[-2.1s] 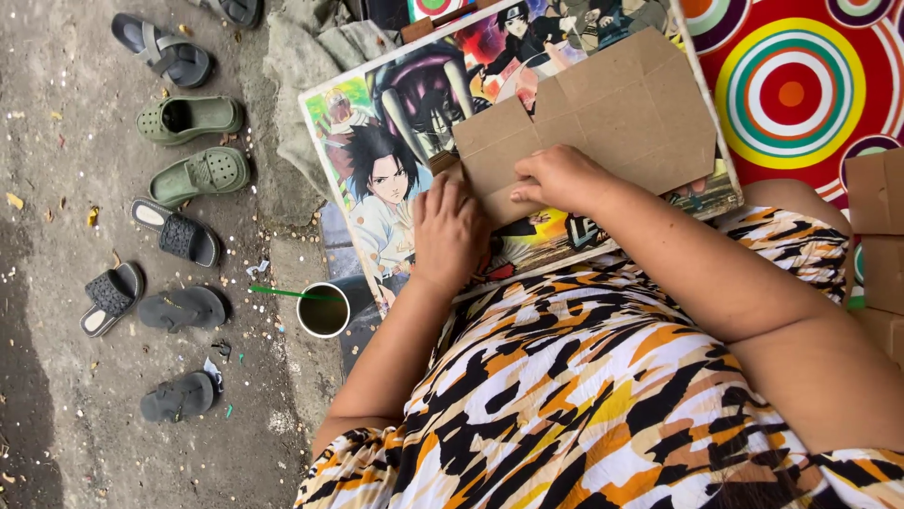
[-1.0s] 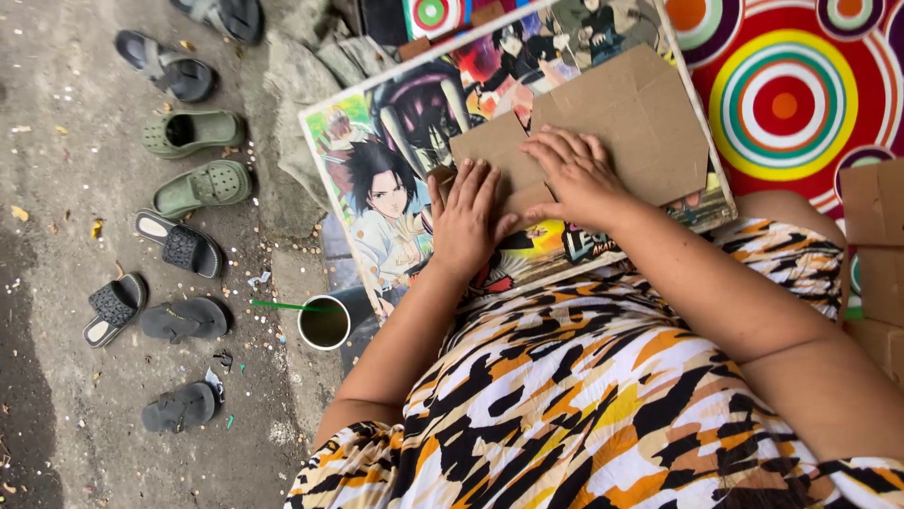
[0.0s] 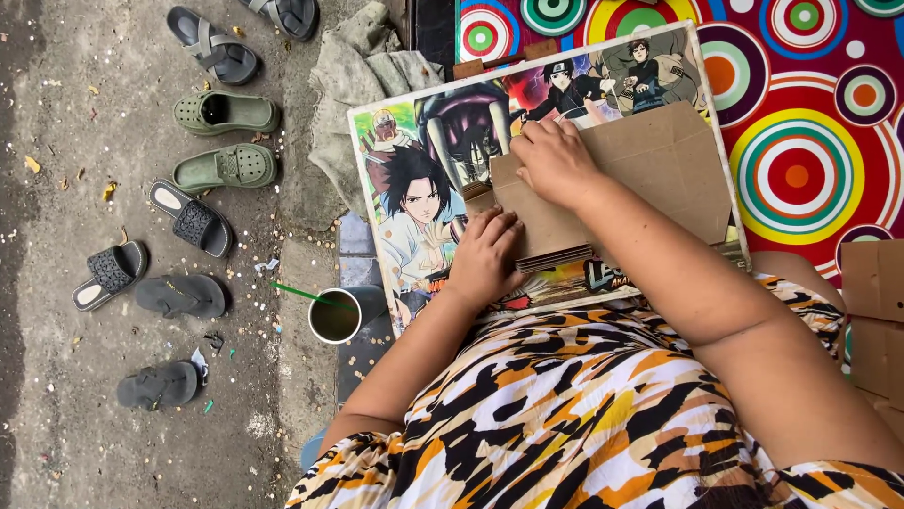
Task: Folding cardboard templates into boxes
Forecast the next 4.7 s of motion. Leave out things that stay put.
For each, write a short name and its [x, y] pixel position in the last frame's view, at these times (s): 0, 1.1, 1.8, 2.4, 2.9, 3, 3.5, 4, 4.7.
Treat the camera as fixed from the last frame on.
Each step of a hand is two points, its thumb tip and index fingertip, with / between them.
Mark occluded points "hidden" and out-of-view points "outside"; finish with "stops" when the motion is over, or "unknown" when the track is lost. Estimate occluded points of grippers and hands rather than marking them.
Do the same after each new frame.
left hand: [520, 272]/[522, 226] [512, 270]/[519, 229] [534, 289]/[538, 210] [520, 284]/[542, 225] [550, 295]/[562, 229] [548, 301]/[565, 230] [530, 269]/[555, 233] [529, 262]/[557, 230] [541, 264]/[570, 234]
right hand: [518, 175]/[518, 151] [522, 248]/[526, 201] [603, 278]/[592, 205] [608, 272]/[605, 244] [602, 268]/[601, 241] [603, 269]/[601, 239] [611, 270]/[599, 238] [610, 254]/[604, 240] [610, 241]/[605, 230]

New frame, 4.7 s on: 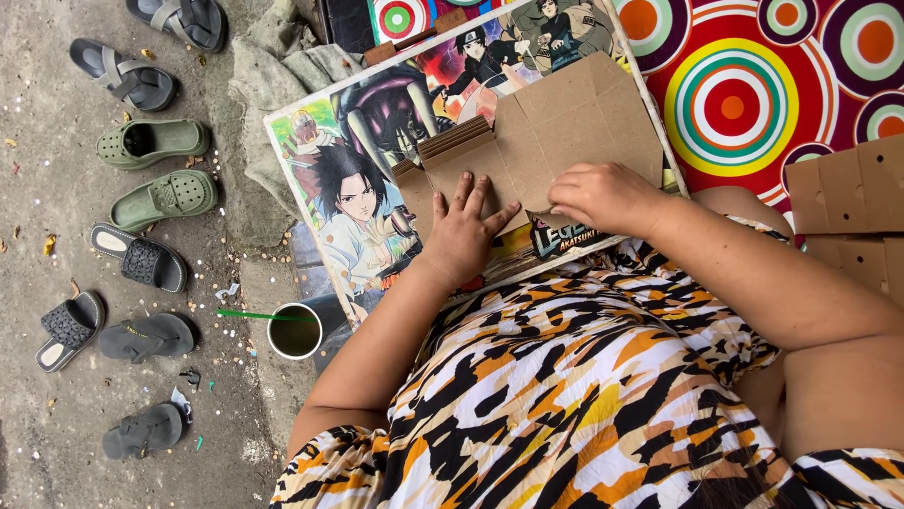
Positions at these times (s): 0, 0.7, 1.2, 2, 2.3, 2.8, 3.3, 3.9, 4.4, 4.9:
stack of brown cardboard box templates: [531, 153] [527, 165] [516, 170] [518, 166] [516, 163] [514, 166] stops
left hand: [493, 243]/[516, 208] [503, 241]/[529, 195] [526, 227]/[521, 229] [524, 200]/[507, 188] [518, 199]/[492, 178] [516, 222]/[517, 205] [514, 247]/[517, 230] [540, 224]/[540, 214] [573, 217]/[578, 206] [565, 196]/[563, 196]
right hand: [556, 208]/[550, 198] [561, 221]/[561, 210] [550, 230]/[551, 222] [545, 236]/[547, 232] [543, 236]/[548, 230] [546, 235]/[548, 220] [545, 210]/[543, 207] [615, 221]/[613, 188] [612, 217]/[612, 201] [609, 218]/[608, 211]

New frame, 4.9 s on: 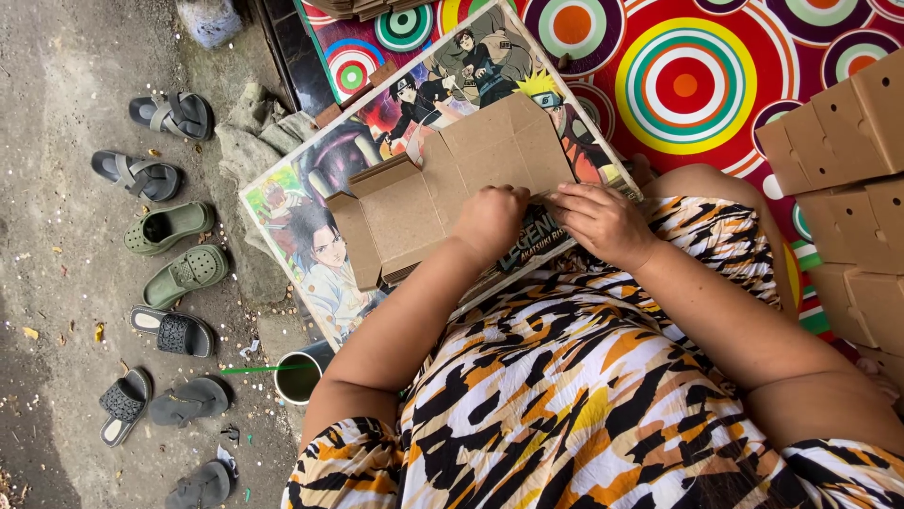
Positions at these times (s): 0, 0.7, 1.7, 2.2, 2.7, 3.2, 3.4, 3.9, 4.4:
stack of brown cardboard box templates: [455, 188] [453, 184] [449, 173] [448, 176] [446, 197] stops
left hand: [517, 207]/[517, 207] [508, 183]/[495, 178] [483, 188]/[470, 155] [506, 209]/[504, 195] [490, 243]/[495, 230] [514, 245]/[524, 230] [512, 254]/[522, 236] [547, 285]/[534, 215] [548, 281]/[540, 212]
right hand: [558, 221]/[554, 214] [553, 230]/[556, 218] [515, 251]/[496, 193] [567, 221]/[561, 176] [560, 238]/[554, 221] [554, 226]/[550, 220] [551, 208]/[548, 209] [546, 190]/[552, 186] [564, 225]/[542, 201]

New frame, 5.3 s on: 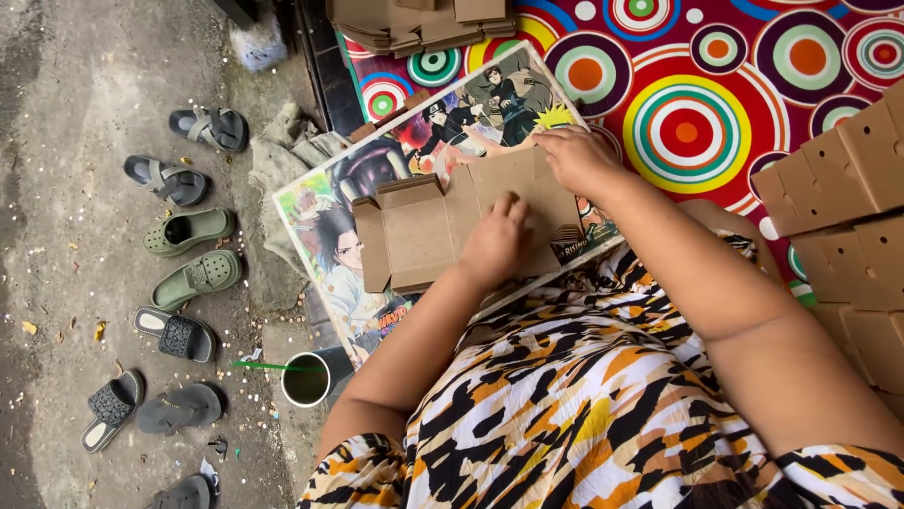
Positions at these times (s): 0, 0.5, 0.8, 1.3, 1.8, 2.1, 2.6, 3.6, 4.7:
stack of brown cardboard box templates: [470, 221] [470, 220] [470, 219] [470, 221] [459, 235] [453, 227] [452, 229] [460, 228] [455, 223]
left hand: [529, 230]/[523, 210] [532, 227]/[526, 182] [532, 229]/[528, 172] [539, 226]/[531, 156] [530, 165]/[527, 159] [509, 158]/[504, 161] [508, 154]/[502, 159] [511, 174]/[513, 154] [502, 175]/[504, 151]
right hand: [546, 155]/[533, 133] [543, 154]/[537, 143] [546, 155]/[542, 150] [546, 148]/[539, 141] [535, 154]/[522, 142] [534, 148]/[525, 131] [537, 153]/[528, 128] [527, 150]/[526, 145] [534, 201]/[535, 196]

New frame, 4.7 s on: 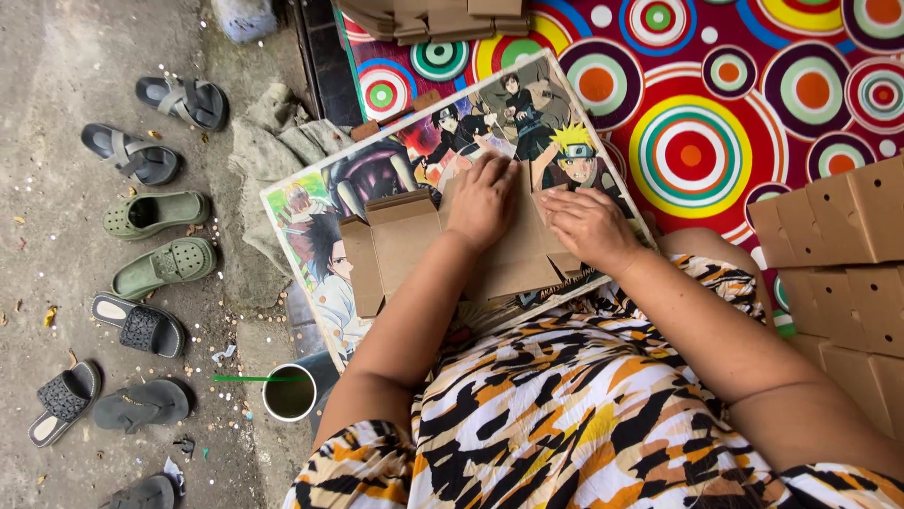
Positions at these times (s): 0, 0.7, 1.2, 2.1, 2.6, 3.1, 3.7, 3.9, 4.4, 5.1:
left hand: [514, 192]/[518, 167] [479, 213]/[478, 185] [516, 273]/[498, 233] [512, 275]/[494, 232] [512, 276]/[490, 242] [507, 279]/[487, 223] [496, 267]/[477, 227] [490, 271]/[478, 234] stops
right hand: [546, 224]/[548, 219] [516, 172]/[518, 167] [496, 183]/[501, 171] [495, 211]/[480, 206] [513, 256]/[492, 219] [514, 269]/[495, 225] [510, 259]/[491, 214] [512, 193]/[507, 195] [458, 188]/[455, 179] [466, 180]/[459, 186]

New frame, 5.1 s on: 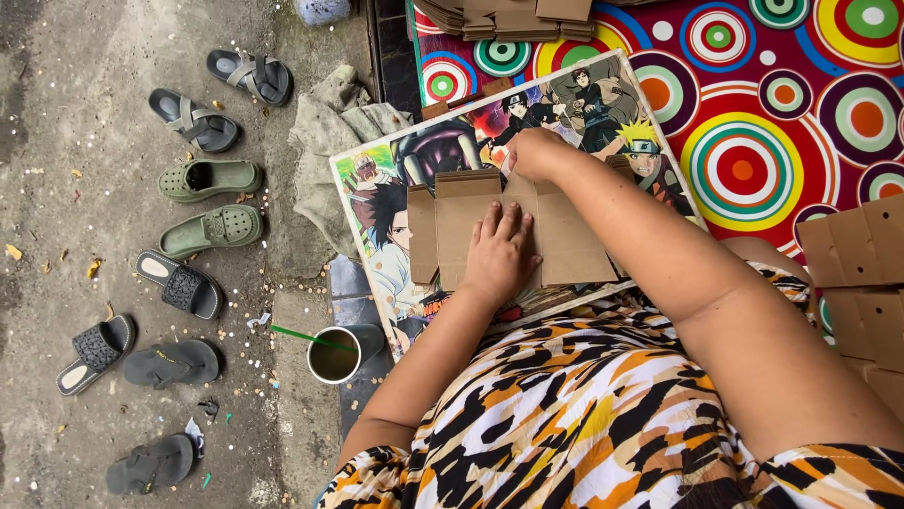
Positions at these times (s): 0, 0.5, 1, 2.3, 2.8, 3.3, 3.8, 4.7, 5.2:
stack of brown cardboard box templates: [524, 230] [521, 227] [523, 229] [524, 226] [527, 225] [524, 224] [524, 223] [520, 211] [518, 210]
left hand: [538, 262]/[530, 218] [537, 261]/[524, 225] [535, 263]/[513, 212] [551, 281]/[514, 205] [516, 299]/[495, 235] [486, 282]/[483, 261] [491, 253]/[480, 236] [508, 226]/[505, 217] [510, 232]/[504, 217]
right hand: [521, 167]/[513, 172] [524, 212]/[500, 183] [526, 252]/[504, 195] [552, 280]/[551, 236] [583, 287]/[564, 255] [591, 253]/[569, 236] [582, 236]/[575, 229] [583, 247]/[577, 230] [614, 239]/[615, 232]

